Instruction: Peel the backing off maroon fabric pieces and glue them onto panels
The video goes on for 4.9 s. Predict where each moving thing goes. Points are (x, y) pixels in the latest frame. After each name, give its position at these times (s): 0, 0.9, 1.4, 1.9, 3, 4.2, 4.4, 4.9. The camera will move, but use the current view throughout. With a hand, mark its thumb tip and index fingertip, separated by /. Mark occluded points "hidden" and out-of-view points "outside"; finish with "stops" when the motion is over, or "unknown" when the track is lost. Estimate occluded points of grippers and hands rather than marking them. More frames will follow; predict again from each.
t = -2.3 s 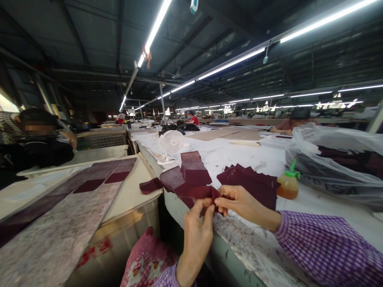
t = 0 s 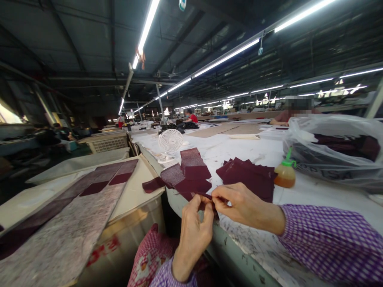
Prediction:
large maroon fabric panel: (211, 203) (209, 204) (206, 188) (201, 187) (229, 184) (218, 180) (216, 180) (221, 175)
small maroon fabric piece: hidden hidden hidden hidden (181, 162) (200, 165) (184, 155) (184, 151)
left hand: (210, 203)/(212, 209) (205, 202)/(207, 208) (191, 192)/(194, 195) (181, 182)/(183, 187) (175, 161)/(176, 159) (197, 163)/(199, 162) (172, 151)/(172, 154) (173, 152)/(175, 152)
right hand: (218, 199)/(216, 205) (214, 204)/(213, 208) (214, 180)/(220, 187) (223, 171)/(228, 174) (230, 169)/(230, 172) unknown

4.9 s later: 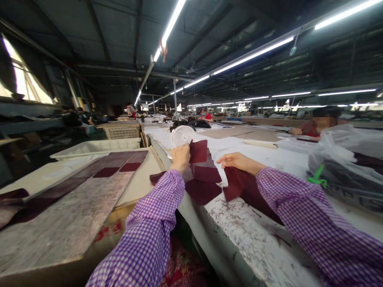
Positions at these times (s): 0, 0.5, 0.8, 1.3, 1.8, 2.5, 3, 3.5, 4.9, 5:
large maroon fabric panel: (235, 182) (227, 184) (241, 185) (237, 182) (246, 216) (245, 221) (248, 224) (253, 230) (251, 226) (252, 224)
small maroon fabric piece: (198, 151) (211, 166) (215, 184) (213, 189) stops
left hand: (186, 150)/(188, 150) (209, 170)/(212, 169) (221, 195)/(221, 191) (226, 184)/(233, 185) (230, 205)/(223, 196) (230, 209)/(223, 202) (207, 194)/(205, 195) (219, 224)/(236, 204) (234, 236)/(248, 230) (233, 236)/(247, 233)
right hand: (222, 165)/(217, 163) (211, 175)/(212, 176) (231, 166)/(229, 167) (240, 148)/(234, 151) (250, 175)/(237, 174) (246, 198)/(241, 185) (244, 197)/(254, 202) (241, 196)/(254, 202) (305, 189)/(308, 183) (308, 186)/(314, 173)

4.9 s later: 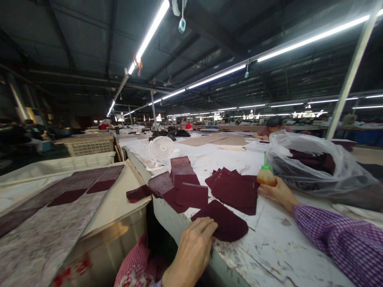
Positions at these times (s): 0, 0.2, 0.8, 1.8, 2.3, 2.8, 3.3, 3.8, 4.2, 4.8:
amber glue bottle with green nozzle: (266, 177) (268, 172) (238, 182) (238, 183) (237, 186) (236, 188) (233, 190) (233, 191) stops
large maroon fabric panel: (223, 221) (223, 219) (225, 226) (225, 232) stops
left hand: (209, 234)/(220, 226) (208, 234)/(220, 228) (217, 248)/(228, 236) (232, 247)/(220, 223) (230, 252)/(224, 234) (239, 270)/(231, 241) (239, 270)/(232, 241) (238, 268)/(231, 240) (239, 271)/(231, 242) (240, 271)/(231, 242)
right hand: (262, 182)/(264, 177) (263, 179)/(266, 169) (244, 179)/(235, 172) (242, 177)/(233, 184) (242, 178)/(234, 185) (241, 183)/(238, 184) (236, 186)/(239, 186) (235, 188)/(240, 186) (235, 191)/(242, 189) (234, 192)/(241, 189)

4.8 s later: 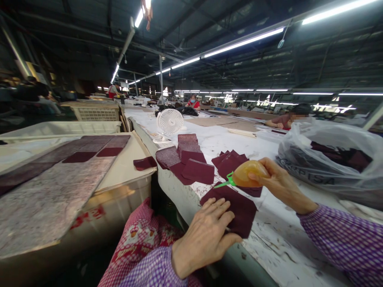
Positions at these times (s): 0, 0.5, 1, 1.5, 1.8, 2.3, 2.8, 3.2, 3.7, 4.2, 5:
amber glue bottle with green nozzle: (248, 175) (249, 174) (250, 173) (248, 174) (250, 173) (258, 165) (256, 168) (253, 169) (248, 173) stops
left hand: (244, 241)/(237, 217) (243, 241)/(236, 217) (244, 242)/(237, 218) (243, 240)/(237, 218) (243, 241)/(237, 218) (244, 231)/(237, 209) (237, 217)/(231, 205) stops
right hand: (249, 174)/(255, 172) (248, 174)/(256, 172) (250, 172)/(258, 171) (247, 174)/(256, 171) (250, 173)/(259, 170) (258, 165)/(266, 165) (256, 167)/(265, 166) (251, 173)/(261, 170) (247, 174)/(256, 170) stops

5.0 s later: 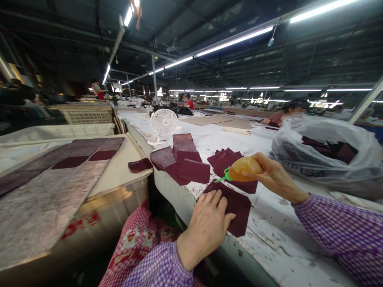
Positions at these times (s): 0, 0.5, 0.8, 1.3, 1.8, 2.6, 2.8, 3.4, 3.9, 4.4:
amber glue bottle with green nozzle: (244, 170) (247, 165) (244, 169) (238, 175) (249, 160) (245, 167) (243, 171) (253, 156) (236, 178) (241, 170)
left hand: (233, 214)/(227, 202) (232, 214)/(227, 202) (232, 215)/(225, 204) (231, 221)/(226, 207) (233, 214)/(225, 209) (234, 208)/(225, 205) (234, 209)/(225, 205) (228, 220)/(223, 208) (226, 227)/(222, 211) (226, 226)/(221, 210)
right hand: (243, 170)/(251, 167) (247, 167)/(256, 161) (244, 170)/(252, 165) (238, 176)/(246, 169) (249, 157)/(253, 159) (243, 169)/(252, 165) (239, 174)/(248, 167) (255, 155)/(256, 155) (233, 182)/(244, 176) (242, 168)/(246, 167)

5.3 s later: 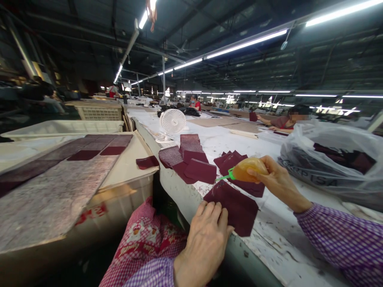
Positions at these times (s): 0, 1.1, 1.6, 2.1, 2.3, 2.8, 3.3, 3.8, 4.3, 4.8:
amber glue bottle with green nozzle: (248, 171) (252, 172) (242, 177) (247, 174) (241, 180) (265, 153) (252, 165) (245, 174) (245, 171) (241, 179)
large maroon fabric panel: (233, 206) (234, 207) (235, 210) (236, 209) (236, 212) (237, 195) (234, 204) (234, 203) (234, 201) (235, 205)
left hand: (231, 225)/(228, 211) (230, 225)/(227, 210) (228, 227)/(225, 212) (227, 228)/(225, 212) (226, 228)/(226, 213) (224, 227)/(225, 215) (232, 217)/(229, 215) (235, 223)/(230, 204) stops
right hand: (248, 170)/(256, 170) (250, 170)/(253, 170) (244, 174)/(250, 173) (246, 174)/(251, 172) (242, 179)/(247, 176) (270, 147)/(270, 150) (256, 161)/(252, 161) (246, 173)/(250, 172) (244, 172)/(251, 169) (242, 175)/(246, 173)

